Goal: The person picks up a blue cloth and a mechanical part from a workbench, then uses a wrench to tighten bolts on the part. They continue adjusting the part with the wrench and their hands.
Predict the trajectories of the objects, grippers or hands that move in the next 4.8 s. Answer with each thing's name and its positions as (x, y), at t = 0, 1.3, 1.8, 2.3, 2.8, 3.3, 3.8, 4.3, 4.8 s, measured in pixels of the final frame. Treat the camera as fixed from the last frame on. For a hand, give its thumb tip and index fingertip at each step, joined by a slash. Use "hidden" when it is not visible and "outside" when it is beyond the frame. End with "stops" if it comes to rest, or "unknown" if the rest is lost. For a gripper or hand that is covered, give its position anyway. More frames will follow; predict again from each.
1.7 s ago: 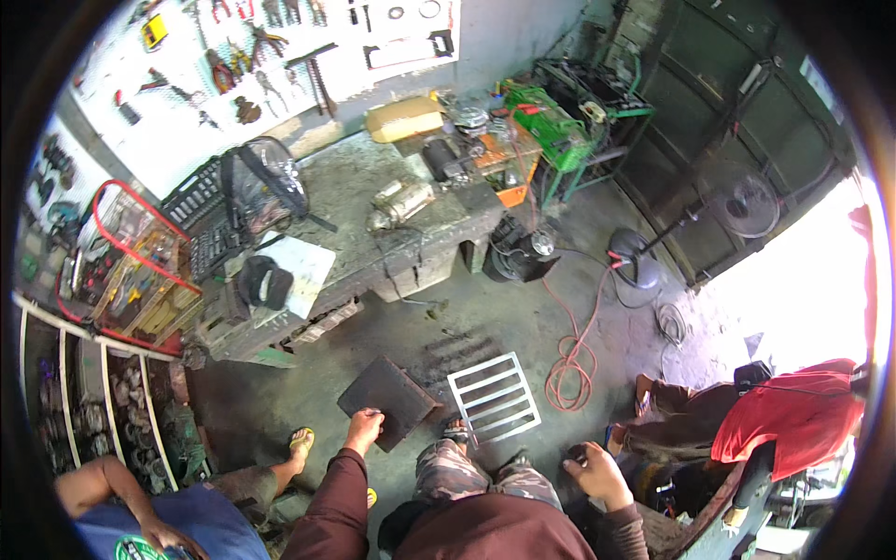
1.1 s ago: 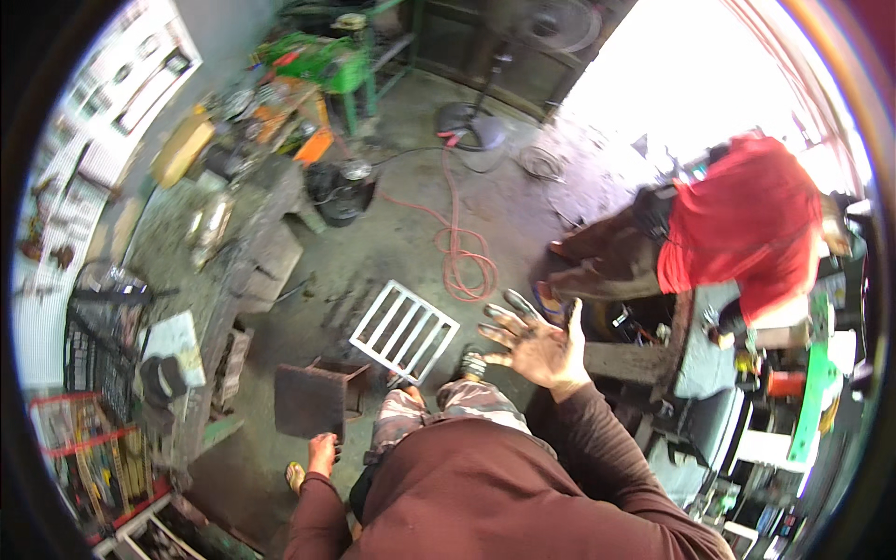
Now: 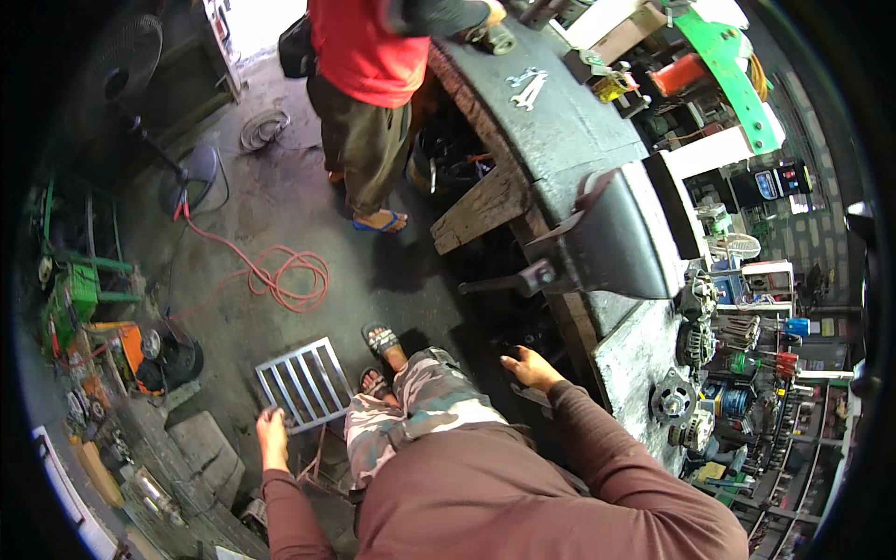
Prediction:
blue cloth: hidden (558, 275) (558, 275) (576, 274) (583, 330) (552, 327) (407, 378) (464, 390) (600, 354)
left hand: (277, 409)/(277, 404) (360, 451)/(359, 447) (364, 453)/(363, 450) (360, 459)/(359, 457) (364, 459)/(362, 456) (351, 445)/(351, 441) (321, 400)/(328, 395) (241, 409)/(283, 372) (375, 379)/(381, 368)
right hand: (499, 359)/(512, 349) (487, 396)/(497, 387) (508, 368)/(517, 363) (575, 290)/(589, 291) (575, 365)/(592, 368) (537, 364)/(551, 352) (510, 367)/(481, 374) (594, 393)/(550, 399) (683, 389)/(659, 368)

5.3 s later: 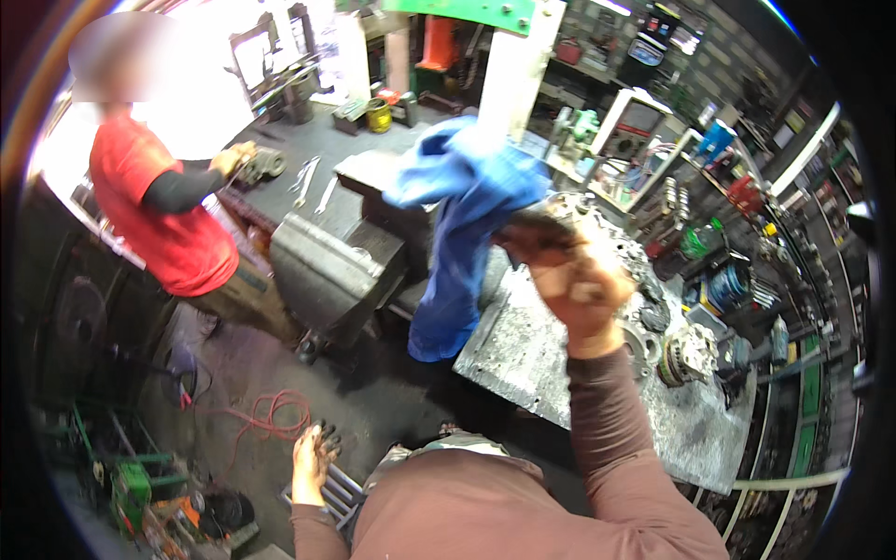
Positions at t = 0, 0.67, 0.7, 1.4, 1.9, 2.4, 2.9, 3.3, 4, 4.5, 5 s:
blue cloth: (462, 203) (466, 276) stops
left hand: (312, 429)/(320, 422) (329, 370)/(382, 361) (333, 367)/(387, 355) (369, 403)/(367, 393) (376, 435)/(373, 445) (396, 422)/(394, 431) (395, 437)/(392, 442) (400, 433)/(402, 441) (391, 453)/(387, 454) (381, 466)/(378, 469) (354, 457)/(352, 459)
right hand: (594, 256)/(535, 212) (534, 350)/(473, 339) (528, 353)/(468, 343) (679, 361)/(675, 353) (726, 343)/(724, 339) (722, 332)/(721, 327) (725, 339)/(721, 337) (728, 336)/(725, 333) (722, 326)/(719, 321) (702, 319)/(698, 314) (711, 320)/(685, 308)

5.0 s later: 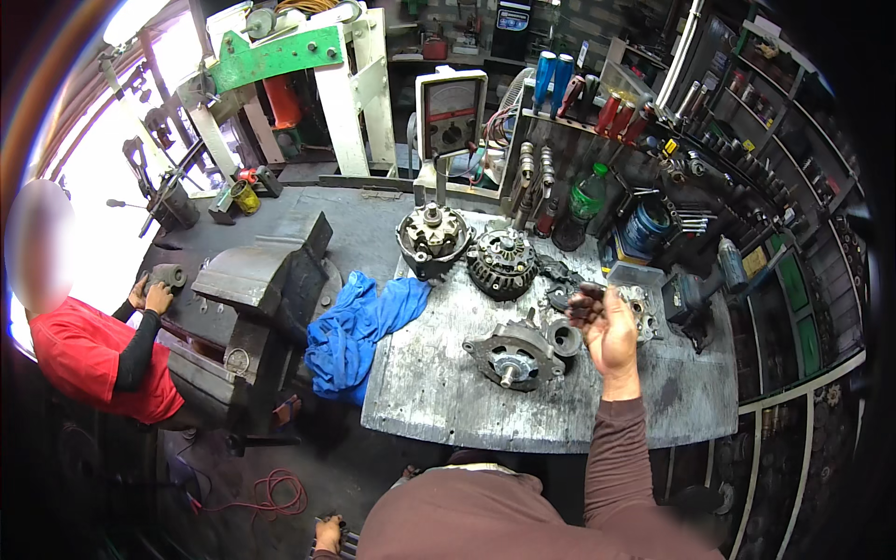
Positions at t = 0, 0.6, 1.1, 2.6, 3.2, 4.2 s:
three-way socket wrench: hidden hidden hidden (666, 206) (674, 223) (695, 298)
left hand: (338, 516)/(338, 518) (336, 499)/(339, 501) (349, 482)/(351, 486) (336, 330)/(333, 313) (559, 225)/(569, 212) (617, 218)/(615, 210)
right hand: (617, 288)/(581, 285) (588, 324)/(589, 311) (679, 313)/(680, 305) (671, 256)/(670, 258) (671, 237)/(685, 215) (722, 288)/(697, 259)

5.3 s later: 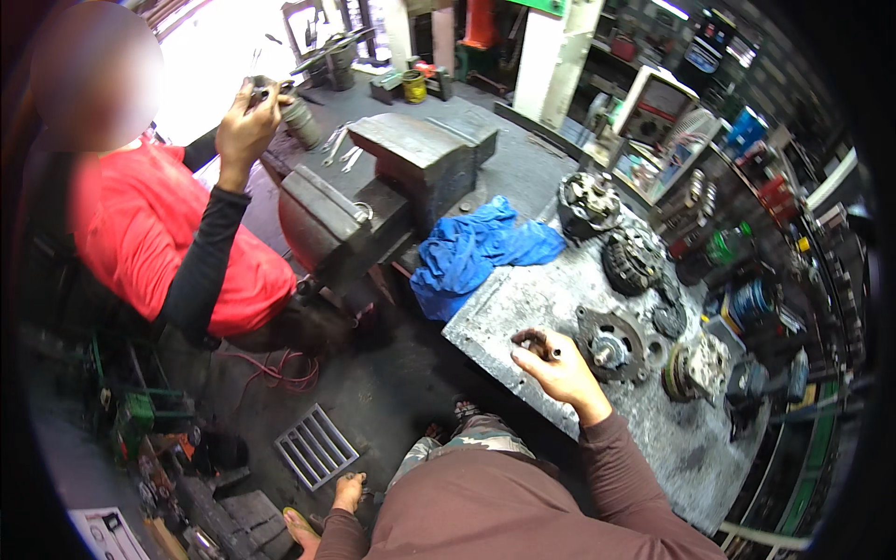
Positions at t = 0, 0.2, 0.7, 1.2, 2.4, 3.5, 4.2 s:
blue cloth: (472, 255) (472, 255) (478, 267) (325, 386) (187, 444) (169, 468) (198, 474)
three-way socket wrench: (543, 347) (505, 274) hidden hidden (176, 335) hidden (216, 374)
left hand: (363, 473)/(362, 478) (365, 486)/(366, 490) (375, 500)/(380, 503) (282, 428)/(287, 427) (189, 454)/(188, 450) (172, 482)/(171, 476) (199, 475)/(202, 478)
right hand: (512, 358)/(514, 343) (483, 294)/(505, 245) (488, 253)/(492, 212) (328, 378)/(323, 342) (180, 342)/(172, 337) (207, 350)/(208, 345) (218, 386)/(220, 372)

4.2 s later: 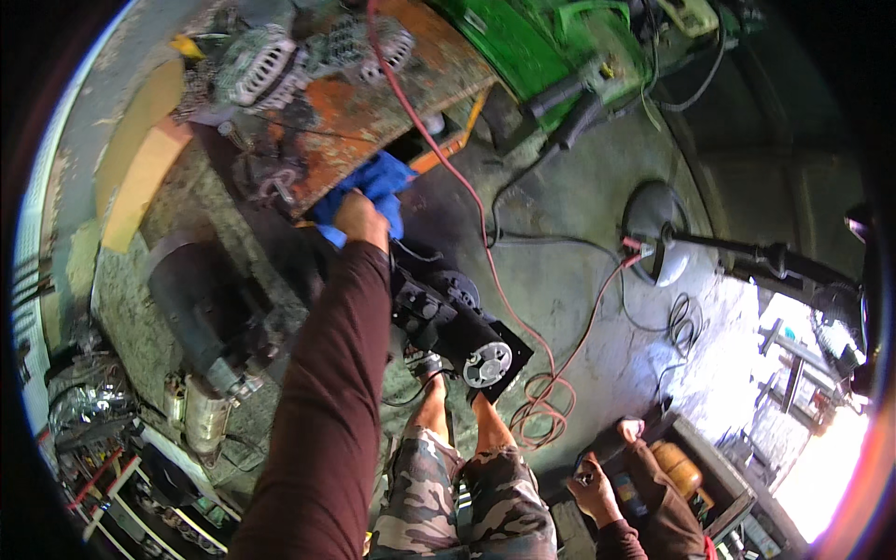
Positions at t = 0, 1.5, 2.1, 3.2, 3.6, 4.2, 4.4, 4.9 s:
blue cloth: (367, 196) (359, 179) stops
three-way socket wrench: (585, 473) (541, 449) (535, 346) (510, 339) (516, 332) (518, 329) (518, 322) (505, 323)
left hand: (366, 199)/(357, 198) (482, 472)/(476, 460) (448, 336)/(448, 321) (468, 346)/(468, 325) (474, 350)/(473, 321) (476, 367)/(480, 322) (483, 362)/(484, 320) (505, 334)/(499, 320)
right hand: (566, 483)/(585, 461) (528, 452)/(535, 428) (526, 346)/(518, 336) (501, 319)/(504, 340) (509, 310)/(510, 336) (512, 316)/(509, 331) (506, 311)/(507, 324) (519, 322)/(544, 307)

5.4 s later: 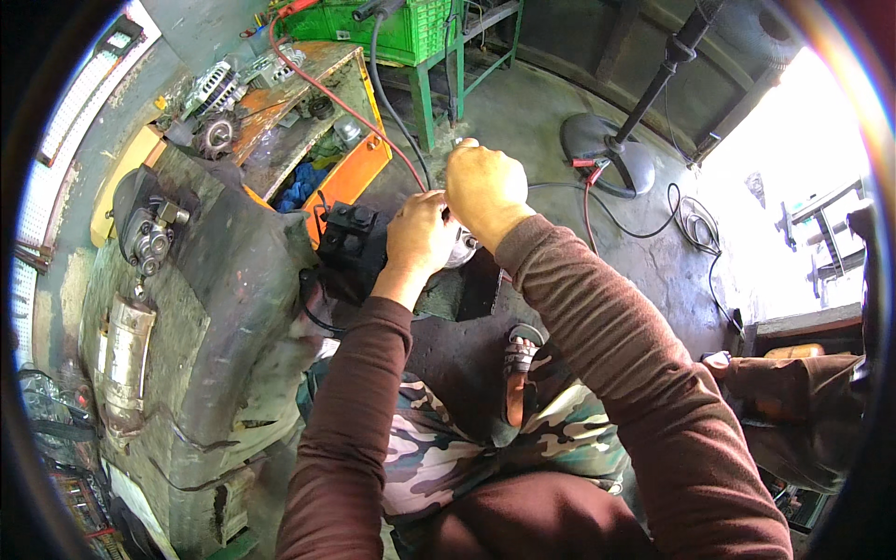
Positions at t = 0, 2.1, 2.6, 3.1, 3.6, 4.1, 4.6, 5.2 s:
three-way socket wrench: (452, 203) (455, 196) (479, 190) (458, 192) (451, 190) (456, 194) (469, 195) (461, 198)
right hand: (457, 186)/(474, 168) (460, 231)/(458, 214) (500, 176)/(491, 170) (483, 215)/(488, 206) (499, 201)/(475, 175) (497, 189)/(500, 175) (501, 199)/(499, 186) (482, 197)/(481, 183)

